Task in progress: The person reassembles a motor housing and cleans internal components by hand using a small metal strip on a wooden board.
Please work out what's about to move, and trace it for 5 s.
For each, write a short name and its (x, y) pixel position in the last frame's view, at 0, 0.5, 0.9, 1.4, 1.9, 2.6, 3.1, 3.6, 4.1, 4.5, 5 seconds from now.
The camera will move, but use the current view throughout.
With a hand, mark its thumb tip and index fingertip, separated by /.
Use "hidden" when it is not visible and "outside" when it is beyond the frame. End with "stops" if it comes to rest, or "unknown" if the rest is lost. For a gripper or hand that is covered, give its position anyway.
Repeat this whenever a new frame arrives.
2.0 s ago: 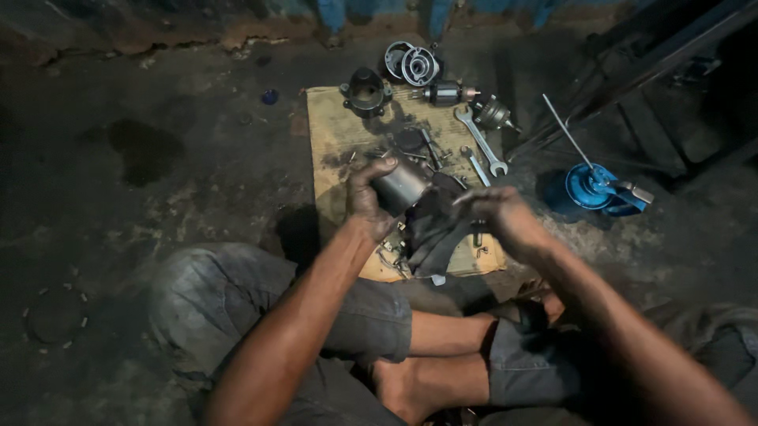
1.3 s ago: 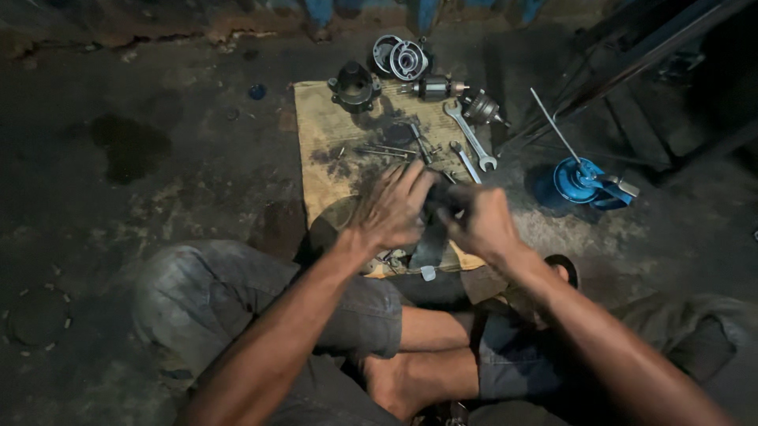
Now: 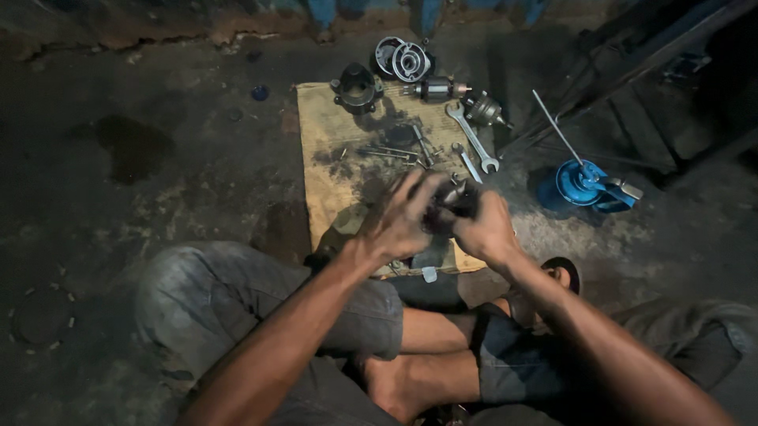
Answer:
cylindrical metal motor housing: (420, 211) (421, 209) (418, 203) (419, 200) (410, 193) (405, 190) (408, 191) (409, 187) (405, 183) (410, 189) (414, 191)
dark cleaning rag: (443, 218) (452, 210) (436, 232) (439, 227) (441, 229) (432, 224) (448, 215) (442, 206) (459, 189) (433, 201) (427, 231)
left hand: (432, 228)/(446, 174) (429, 230)/(431, 180) (432, 225)/(423, 173) (428, 222)/(425, 169) (423, 217)/(409, 164) (420, 209)/(408, 162) (428, 207)/(413, 163) (427, 208)/(407, 155) (419, 196)/(407, 153) (424, 212)/(418, 164) (425, 217)/(426, 168)
right hand: (449, 215)/(448, 199) (454, 202)/(462, 188) (452, 208)/(461, 204) (449, 205)/(461, 202) (465, 197)/(464, 191) (420, 228)/(414, 215) (482, 204)/(475, 185) (447, 238)/(439, 230) (500, 193)/(478, 178) (451, 222)/(429, 192) (443, 240)/(424, 202)

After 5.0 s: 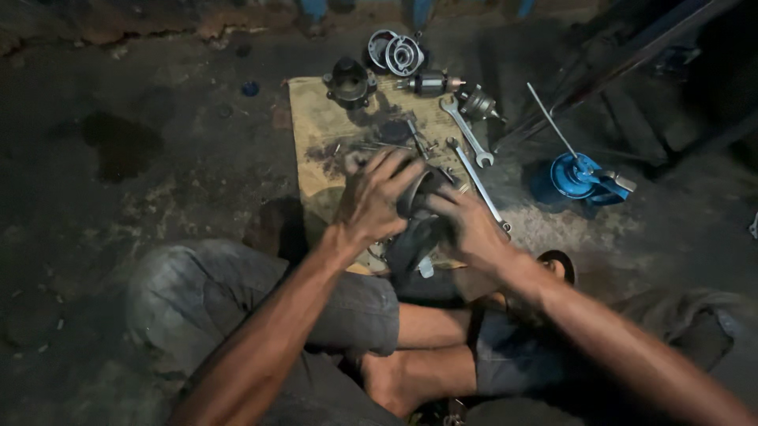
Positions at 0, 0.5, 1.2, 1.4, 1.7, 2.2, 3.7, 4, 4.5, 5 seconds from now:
cylindrical metal motor housing: (406, 189) (400, 191) (407, 198) (413, 200) (408, 196) (412, 206) (402, 189) (398, 188) (401, 194) (372, 177)
dark cleaning rag: (419, 230) (410, 241) (440, 200) (441, 197) (435, 205) (435, 196) (445, 237) (439, 211) (444, 182) (403, 209)
left hand: (418, 215)/(418, 166) (424, 199)/(420, 165) (404, 227)/(415, 184) (404, 228)/(418, 171) (401, 227)/(411, 171) (407, 236)/(417, 195) (393, 200)/(411, 156) (399, 206)/(402, 159) (424, 218)/(417, 192) (354, 153)/(371, 154)
right hand: (435, 238)/(416, 200) (422, 235)/(412, 211) (441, 209)/(439, 190) (434, 210)/(440, 182) (432, 221)/(427, 189) (439, 214)/(426, 191) (441, 203)/(431, 208) (439, 178)/(431, 179) (458, 199)/(438, 178) (421, 211)/(405, 186)

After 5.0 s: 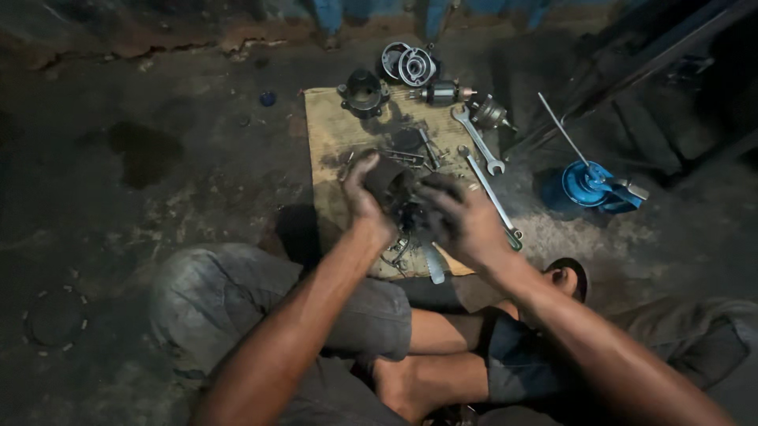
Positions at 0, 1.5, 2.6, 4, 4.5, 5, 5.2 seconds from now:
cylindrical metal motor housing: (388, 181) (398, 176) (417, 196) (404, 183) (410, 191) (402, 172) (400, 182)
dark cleaning rag: (419, 213) (447, 230) (436, 227) (438, 225) (429, 228) (414, 233) (431, 209)
left hand: (372, 157)/(388, 158) (390, 150)/(399, 154) (417, 175)/(422, 184) (386, 174)/(413, 169) (405, 163)/(404, 158) (391, 162)/(403, 157) (396, 164)/(400, 155)
right hand: (437, 215)/(422, 190) (456, 192)/(447, 187) (435, 214)/(443, 202) (438, 188)/(430, 190) (431, 240)/(414, 219) (433, 242)/(416, 225) (455, 230)/(444, 221)

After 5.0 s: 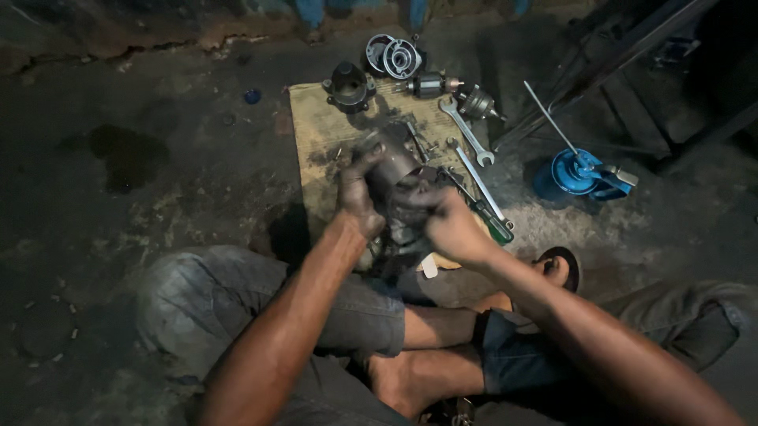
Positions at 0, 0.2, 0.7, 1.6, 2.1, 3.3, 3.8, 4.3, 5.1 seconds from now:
cylindrical metal motor housing: (391, 163) (390, 174) (364, 167) (363, 162) (354, 164) (364, 177) (370, 183) stops
dark cleaning rag: (405, 225) (422, 200) (452, 187) (457, 210) (468, 217) (480, 228) stops
flat metal strip: (429, 266) (429, 266) (429, 266) (429, 266) hidden (444, 160) (430, 165) stops
left hand: (379, 153)/(392, 148) (385, 156)/(389, 147) (347, 161)/(370, 135) (344, 161)/(351, 146) (339, 158)/(340, 143) (348, 177)/(362, 148) (359, 183)/(373, 157) (358, 188)/(374, 158) (357, 194)/(378, 158)
right hand: (425, 233)/(407, 217) (447, 221)/(436, 212) (465, 178)/(456, 167) (445, 239)/(444, 232) (425, 230)/(437, 220) (415, 183)/(414, 183) (402, 198)/(407, 188) (403, 199)/(405, 190) (403, 200)/(407, 197)

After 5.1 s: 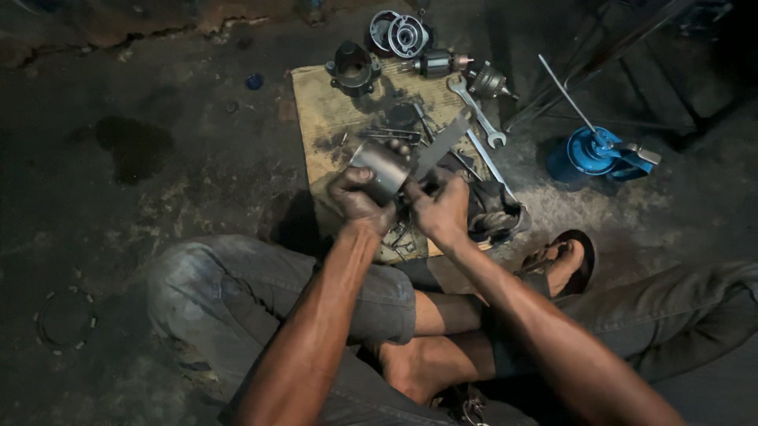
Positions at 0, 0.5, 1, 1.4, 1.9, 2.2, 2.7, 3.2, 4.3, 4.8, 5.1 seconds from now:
cylindrical metal motor housing: (379, 169) (376, 170) (373, 161) (378, 170) (383, 172) (386, 174) (390, 175) (395, 169) (410, 171) (407, 173) (413, 179)
flat metal strip: (441, 147) (432, 152) (457, 160) (451, 163) (453, 169) (454, 172) (460, 169) (465, 168) (489, 139) (475, 145) (465, 150)
left hand: (364, 179)/(385, 141) (358, 179)/(383, 139) (354, 170)/(362, 127) (365, 156)/(374, 138) (367, 161)/(379, 143) (370, 159)/(381, 147) (376, 158)/(383, 146) (384, 169)/(391, 159) (402, 195)/(415, 146) (406, 191)/(416, 149) (407, 201)/(426, 155)
right hand: (411, 184)/(414, 181) (405, 190)/(406, 188) (419, 177)/(418, 164) (414, 184)/(419, 170) (415, 190)/(425, 171) (416, 190)/(427, 176) (421, 186)/(427, 179) (430, 179)/(426, 179) (456, 152)/(456, 156) (447, 162)/(450, 159) (441, 174)/(450, 170)

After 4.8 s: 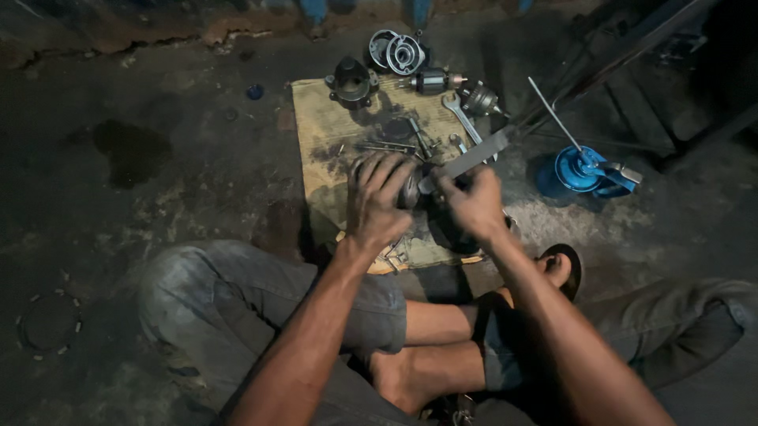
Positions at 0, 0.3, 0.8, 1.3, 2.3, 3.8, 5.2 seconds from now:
cylindrical metal motor housing: (400, 186) (406, 192) (409, 192) (407, 194) (336, 161) (307, 104) (307, 104)
dark cleaning rag: (459, 227) (459, 227) (459, 227) (459, 227) (459, 227) (459, 227) (510, 184)
flat metal strip: (467, 161) (457, 165) (465, 162) (452, 164) (464, 169) (438, 178) (448, 185)
long thin bolts: (388, 146) (388, 146) (388, 146) (388, 146) (388, 146) (407, 143) (398, 147)
left hand: (399, 204)/(410, 163) (400, 213)/(419, 169) (397, 218)/(419, 170) (399, 217)/(419, 172) (327, 133)/(334, 137) (394, 153)/(389, 142) (380, 154)/(379, 144)
right hand: (439, 177)/(442, 173) (433, 188)/(443, 185) (435, 187)/(439, 181) (437, 189)/(444, 185) (458, 205)/(468, 196) (472, 210)/(476, 195) (500, 168)/(489, 155)

